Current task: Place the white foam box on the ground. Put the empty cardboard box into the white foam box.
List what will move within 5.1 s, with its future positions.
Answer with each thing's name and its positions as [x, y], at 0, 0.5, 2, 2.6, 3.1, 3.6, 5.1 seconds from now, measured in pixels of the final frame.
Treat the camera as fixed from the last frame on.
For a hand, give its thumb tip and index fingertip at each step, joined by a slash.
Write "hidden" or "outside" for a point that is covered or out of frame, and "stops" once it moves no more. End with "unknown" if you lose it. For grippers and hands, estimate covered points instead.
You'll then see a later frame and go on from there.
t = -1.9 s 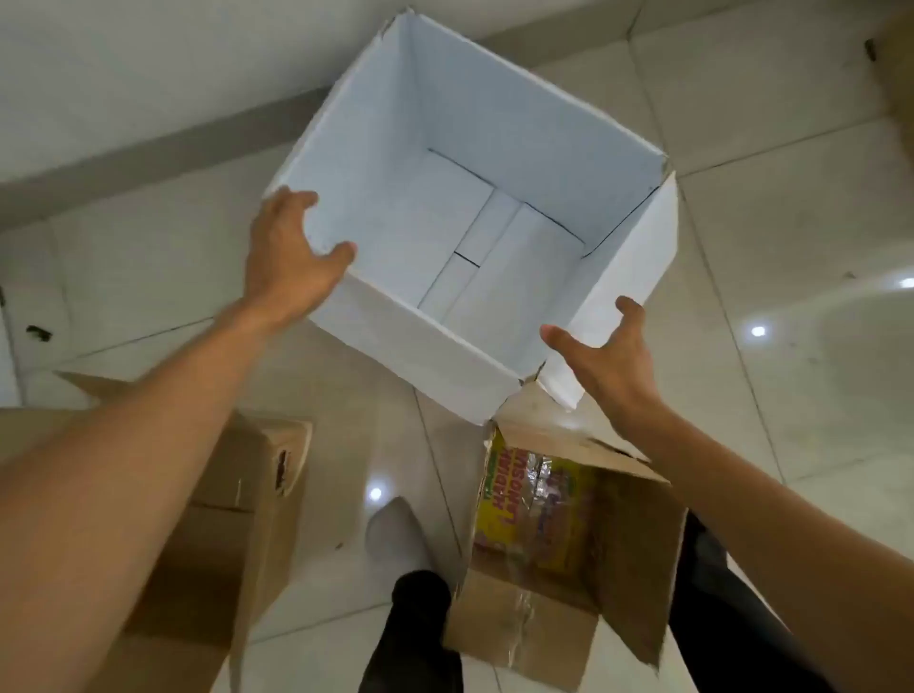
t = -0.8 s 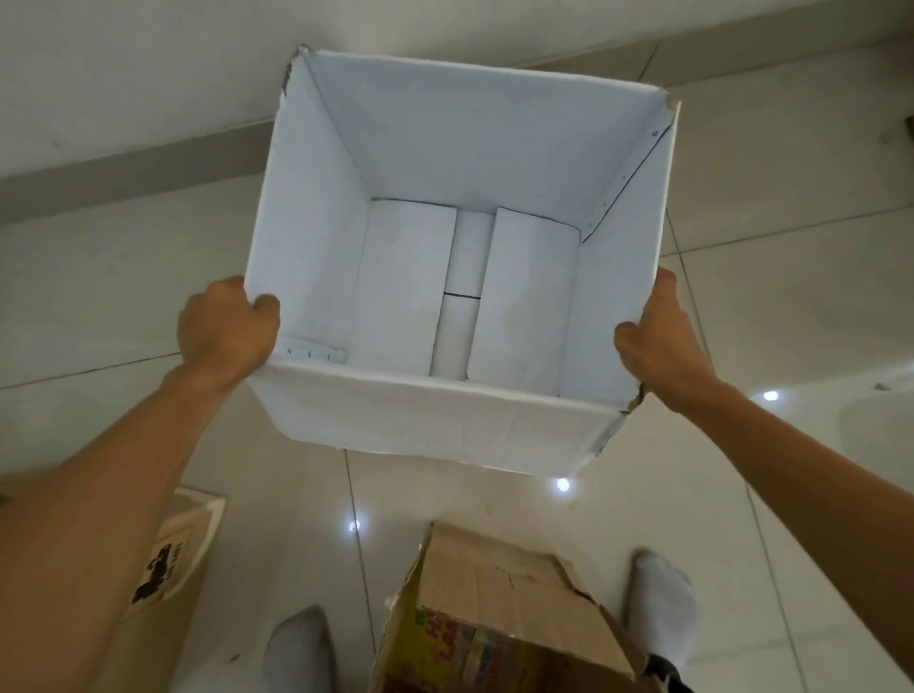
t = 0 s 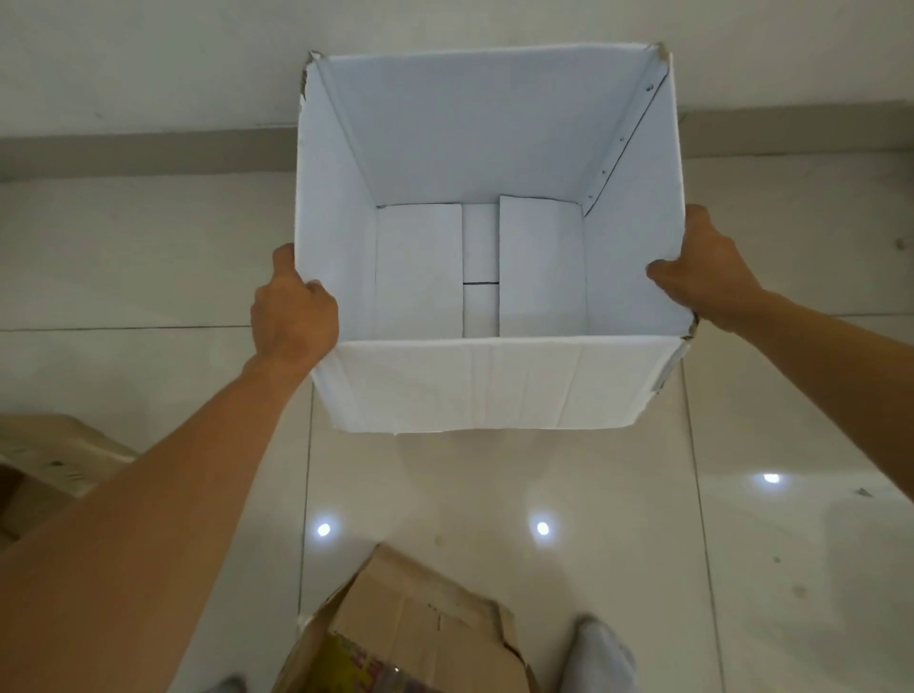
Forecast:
large white box: [488, 243] [485, 245] [471, 426] stops
plain brown cardboard box: [43, 479] [43, 479] [43, 479] [65, 502] [119, 501] [155, 515] [131, 535]
left hand: [307, 282]/[301, 254] [305, 273]/[268, 265] outside outside outside outside outside
right hand: [657, 266]/[677, 225] [641, 283]/[704, 232] outside outside [103, 610]/[122, 611] outside outside

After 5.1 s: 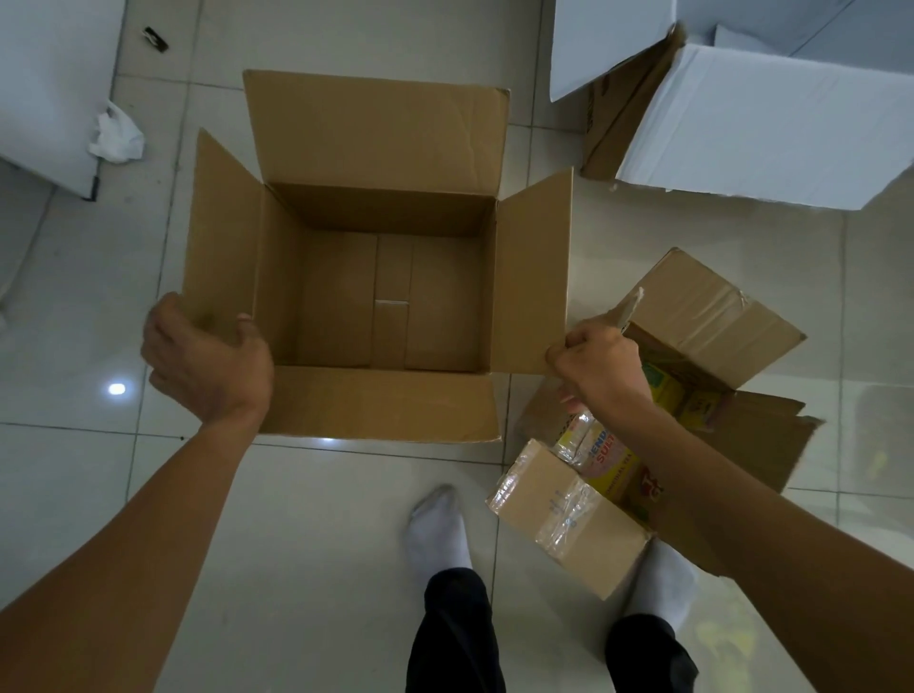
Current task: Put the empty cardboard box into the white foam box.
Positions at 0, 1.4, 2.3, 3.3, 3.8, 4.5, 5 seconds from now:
plain brown cardboard box: [383, 279] [364, 276] [364, 276] [364, 276] [364, 276] [378, 280] [378, 280]
small cardboard box with yellow print: [650, 429] [630, 410] [686, 413] stops
left hand: [241, 317]/[174, 296] [572, 512]/[544, 527] [621, 408]/[618, 389] [654, 432]/[635, 395] [503, 385]/[503, 380] [228, 309]/[126, 284] [207, 283]/[220, 313]
right hand: [555, 350]/[556, 362] [751, 326]/[757, 291] [844, 455]/[833, 454] [838, 439]/[861, 401] [617, 379]/[622, 368] [517, 314]/[521, 316] [528, 311]/[525, 313]

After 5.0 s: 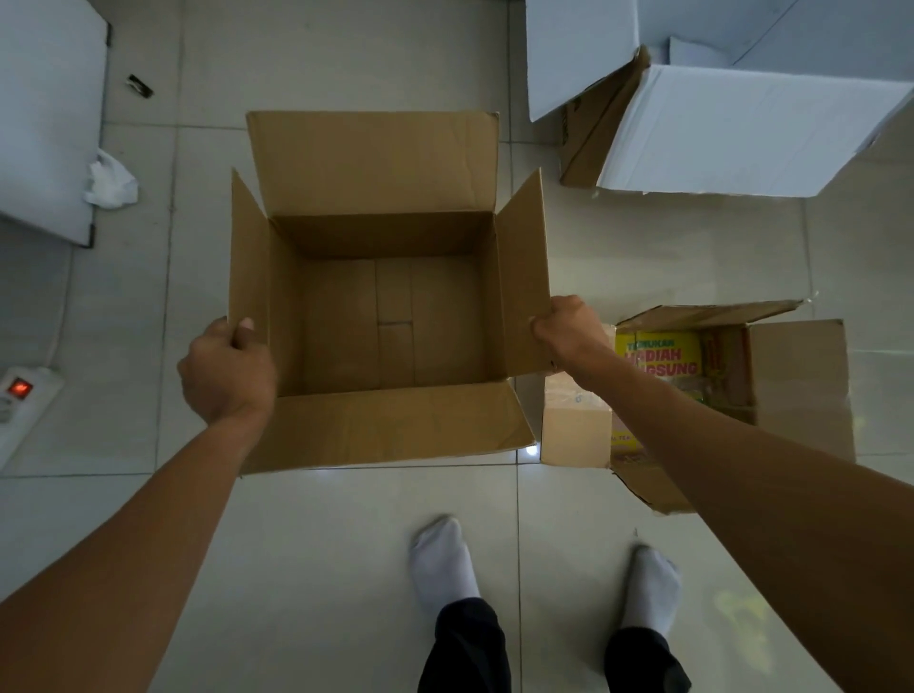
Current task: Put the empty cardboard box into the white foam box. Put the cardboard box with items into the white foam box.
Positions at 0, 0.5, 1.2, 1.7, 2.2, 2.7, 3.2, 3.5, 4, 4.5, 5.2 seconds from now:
plain brown cardboard box: [386, 300] [472, 251] outside outside outside outside outside outside outside stops
left hand: [237, 320]/[251, 346] [265, 254]/[287, 309] outside outside outside outside [679, 51]/[685, 48] [696, 47]/[653, 37] [696, 193]/[660, 159] [644, 364]/[598, 335] [593, 419]/[529, 407]
right hand: [535, 317]/[532, 320] [729, 270]/[748, 296] outside outside outside outside/[908, 3] [885, 36]/[877, 15] [900, 34]/outside [910, 172]/outside [861, 360]/[864, 321] [825, 425]/[833, 405]

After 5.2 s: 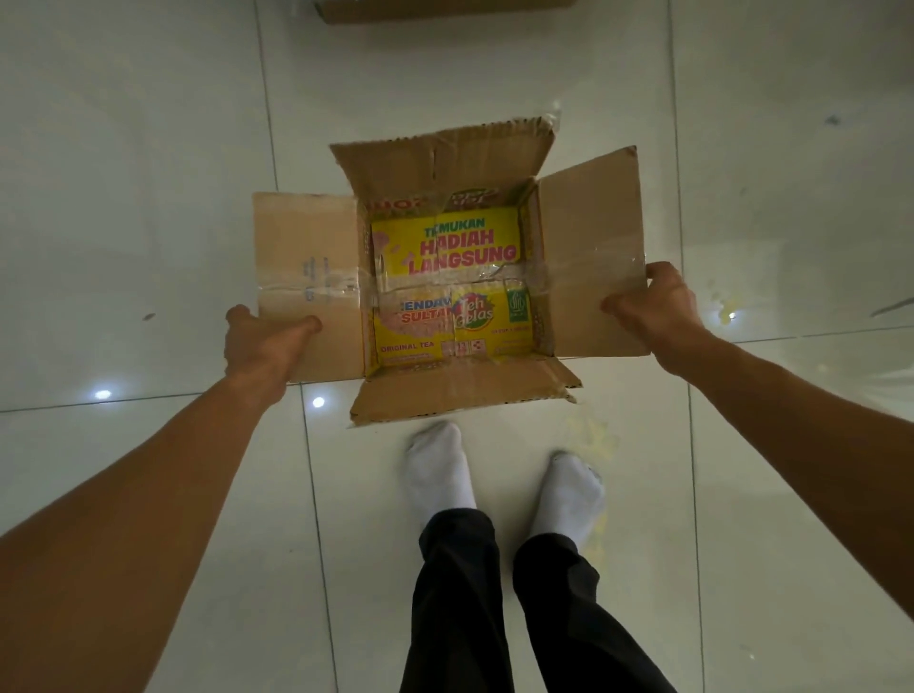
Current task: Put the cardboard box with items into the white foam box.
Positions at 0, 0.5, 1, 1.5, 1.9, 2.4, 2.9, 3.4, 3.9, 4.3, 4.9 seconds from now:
large white box: [443, 9] [443, 9] [443, 9] [443, 9] [443, 9] [443, 9] [443, 9] [443, 9] outside outside outside
small cardboard box with yellow print: [450, 281] [448, 253] outside hidden outside outside outside outside outside outside outside
left hand: [317, 318]/[246, 311] [301, 272]/[293, 312] outside unknown
right hand: [610, 299]/[636, 274] [617, 278]/[599, 284] outside unknown

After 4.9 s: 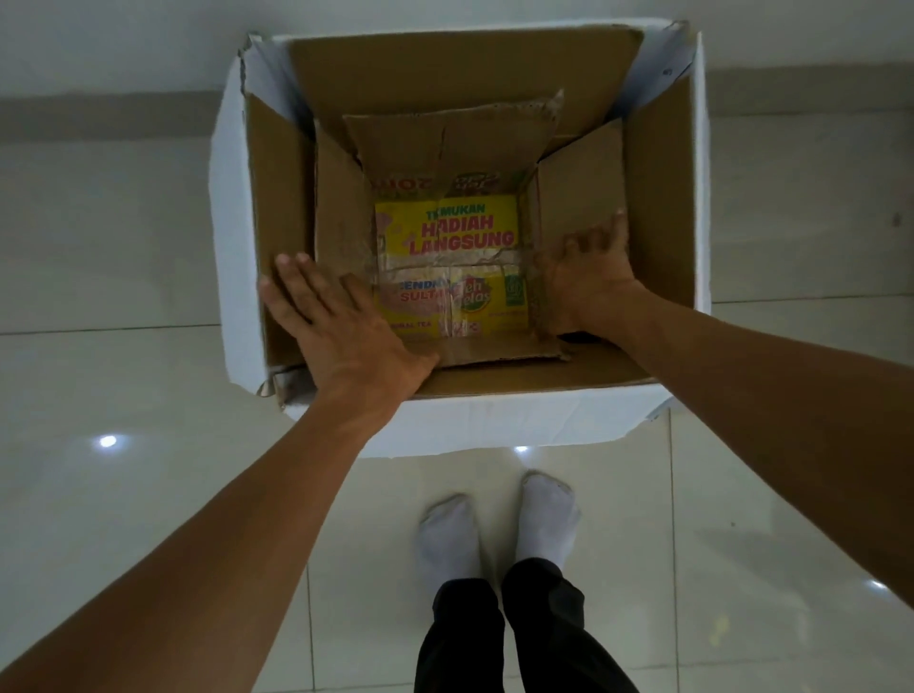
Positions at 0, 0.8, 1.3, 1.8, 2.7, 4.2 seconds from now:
large white box: [468, 240] [468, 240] [468, 240] [504, 248] [889, 311] outside
plain brown cardboard box: [464, 221] [464, 221] [464, 221] [498, 230] [858, 284] outside
small cardboard box with yellow print: [450, 257] [452, 257] [465, 256] [496, 258] [853, 310] outside
left hand: [445, 345]/[339, 265] [428, 317]/[344, 239] [325, 303]/[224, 252] [335, 315]/[318, 305] [763, 361]/[727, 359] [881, 367]/[849, 361]
right hand: [538, 324]/[539, 248] [544, 299]/[540, 236] [656, 313]/[694, 233] [710, 337]/[703, 336] outside outside

